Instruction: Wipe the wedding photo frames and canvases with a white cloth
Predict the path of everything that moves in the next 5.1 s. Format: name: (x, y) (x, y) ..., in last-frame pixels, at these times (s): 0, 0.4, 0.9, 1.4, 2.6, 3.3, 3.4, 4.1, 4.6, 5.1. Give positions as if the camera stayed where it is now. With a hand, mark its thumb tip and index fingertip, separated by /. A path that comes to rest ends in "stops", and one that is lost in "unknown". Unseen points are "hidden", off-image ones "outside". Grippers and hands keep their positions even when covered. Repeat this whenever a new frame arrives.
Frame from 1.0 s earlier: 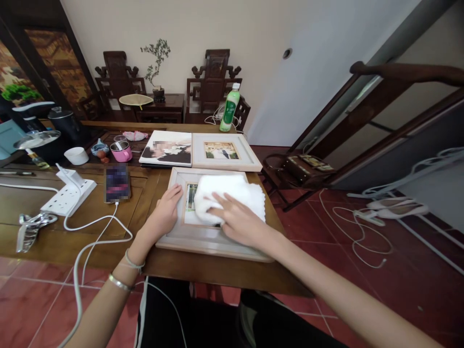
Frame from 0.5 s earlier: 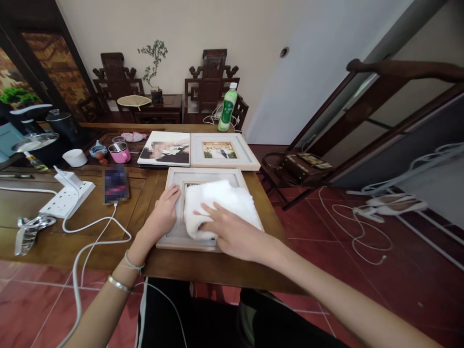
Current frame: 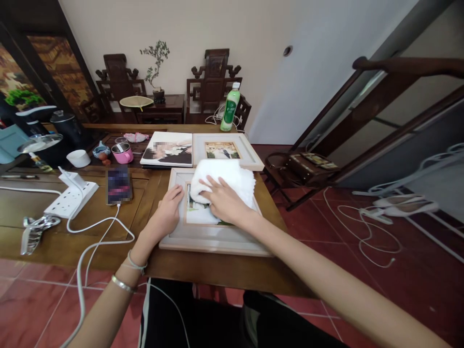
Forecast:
white cloth: (222, 185) (223, 211) (225, 168) (219, 234) (218, 221) (256, 227) (271, 225) (198, 173) (239, 171) (268, 157)
left hand: (174, 206)/(187, 192) (175, 205)/(187, 191) (174, 205)/(187, 192) (175, 204)/(186, 190) (183, 196)/(186, 186) (179, 200)/(188, 193) (178, 202)/(186, 192) (174, 208)/(190, 207) (173, 206)/(189, 196) (175, 203)/(191, 191)
right hand: (215, 204)/(199, 196) (225, 236)/(202, 234) (222, 189)/(206, 180) (224, 261)/(199, 264) (202, 255)/(186, 242) (253, 263)/(224, 252) (277, 254)/(243, 248) (193, 188)/(184, 190) (239, 186)/(223, 190) (274, 184)/(248, 178)

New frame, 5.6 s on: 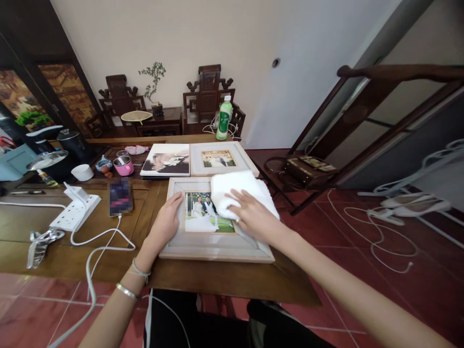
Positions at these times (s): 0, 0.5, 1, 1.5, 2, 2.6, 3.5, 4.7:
white cloth: (242, 196) (244, 211) (237, 213) (223, 198) (222, 220) (219, 181) (246, 191) (223, 179)
left hand: (173, 212)/(187, 197) (179, 208)/(187, 196) (179, 208)/(187, 197) (178, 208)/(186, 199) (177, 208)/(186, 199) (182, 207)/(187, 197) (182, 208)/(185, 198) (174, 212)/(185, 199)
right hand: (242, 217)/(225, 210) (241, 228)/(223, 217) (235, 238)/(215, 230) (215, 217)/(199, 207) (225, 245)/(203, 240) (210, 200)/(197, 193) (243, 208)/(227, 201) (225, 193)/(212, 196)

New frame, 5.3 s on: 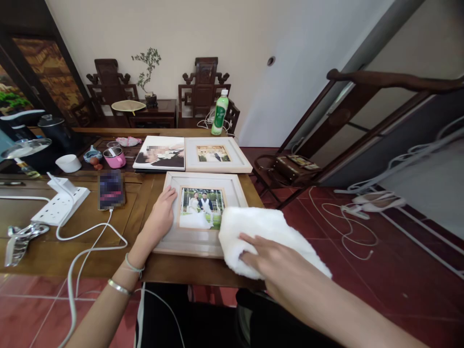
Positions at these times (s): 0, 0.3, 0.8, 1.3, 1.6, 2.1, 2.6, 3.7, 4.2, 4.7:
white cloth: (268, 243) (206, 225) (200, 198) (266, 228) (257, 234) (265, 244) (269, 249) stops
framed green garden wedding photo: (202, 208) (202, 208) (202, 208) (202, 206) (201, 209) (173, 163) (226, 132) (284, 145) (318, 123) (291, 117)
framed golden arch wedding photo: (212, 154) (212, 154) (212, 154) (212, 154) (212, 154) (212, 154) hidden (215, 152) (227, 149) (203, 184)
left hand: (168, 206)/(179, 194) (170, 203)/(179, 192) (175, 198)/(176, 184) (168, 201)/(164, 185) (174, 211)/(169, 208) (138, 183)/(118, 166) (184, 145)/(179, 140) (208, 157)/(207, 159) (208, 157)/(206, 154) (150, 214)/(148, 205)
right hand: (275, 267)/(246, 265) (203, 247)/(181, 246) (189, 221)/(177, 215) (291, 265)/(255, 265) (259, 257)/(249, 271) (266, 288)/(268, 294) (285, 145)/(272, 142) (344, 175)/(342, 158) (406, 159)/(393, 139) (375, 148)/(368, 127)

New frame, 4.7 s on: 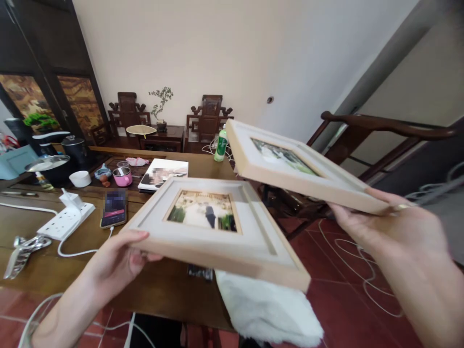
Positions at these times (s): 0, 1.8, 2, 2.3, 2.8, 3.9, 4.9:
white cloth: (267, 304) (267, 304) (267, 304) (267, 304) (267, 304) (265, 285) (309, 251)
framed green garden wedding photo: (285, 158) hidden (216, 178) (216, 179) (216, 179) (220, 179) (220, 179)
framed golden arch wedding photo: (204, 211) (180, 228) (180, 228) (188, 230) stops
left hand: (151, 237)/(151, 228) (143, 252)/(138, 244) (143, 256)/(138, 251) (149, 209)/(145, 211) (156, 170)/(153, 176) (219, 213)/(217, 207) (228, 274)/(228, 240)

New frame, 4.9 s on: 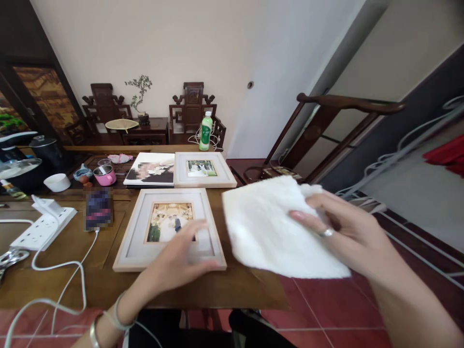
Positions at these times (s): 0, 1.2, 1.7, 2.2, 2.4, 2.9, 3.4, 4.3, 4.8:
white cloth: (279, 227) (199, 236) (196, 226) (202, 223) (202, 223) (200, 223) (201, 225) (226, 222) (213, 213)
left hand: (212, 259)/(211, 227) (198, 206)/(200, 205) (186, 199)/(181, 198) (193, 203)/(198, 190) (197, 201)/(200, 193) (189, 199)/(191, 201) (194, 205)/(198, 196) (213, 216)/(215, 199) (197, 213)/(191, 194)
right hand: (293, 212)/(305, 222) (195, 221)/(191, 215) (215, 208)/(220, 212) (219, 199)/(231, 201) (220, 195)/(225, 195) (221, 234)/(227, 214) (217, 212)/(224, 204) (226, 226)/(234, 219) (223, 241)/(223, 191)

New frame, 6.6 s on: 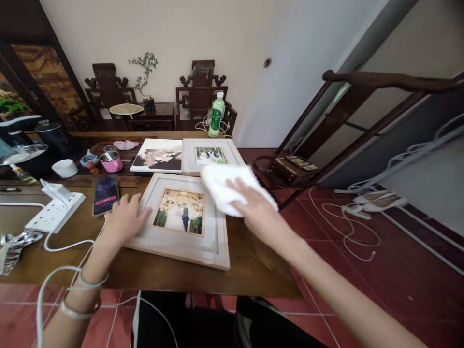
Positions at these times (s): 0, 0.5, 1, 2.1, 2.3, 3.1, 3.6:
white cloth: (236, 189) (224, 197) (224, 185) (228, 210) (223, 178) (196, 168) (203, 179)
framed golden arch wedding photo: (180, 212) (182, 211) (191, 212) stops
left hand: (153, 207)/(147, 196) (146, 216)/(142, 202) (153, 221)/(151, 208) (157, 218)/(169, 202) (158, 214)/(167, 199) (156, 215)/(170, 198) (155, 216)/(171, 201)
right hand: (257, 211)/(229, 207) (223, 219)/(211, 212) (229, 202)/(215, 196) (250, 234)/(221, 228) (231, 198)/(211, 190) (196, 192)/(179, 185) (202, 193)/(193, 196)

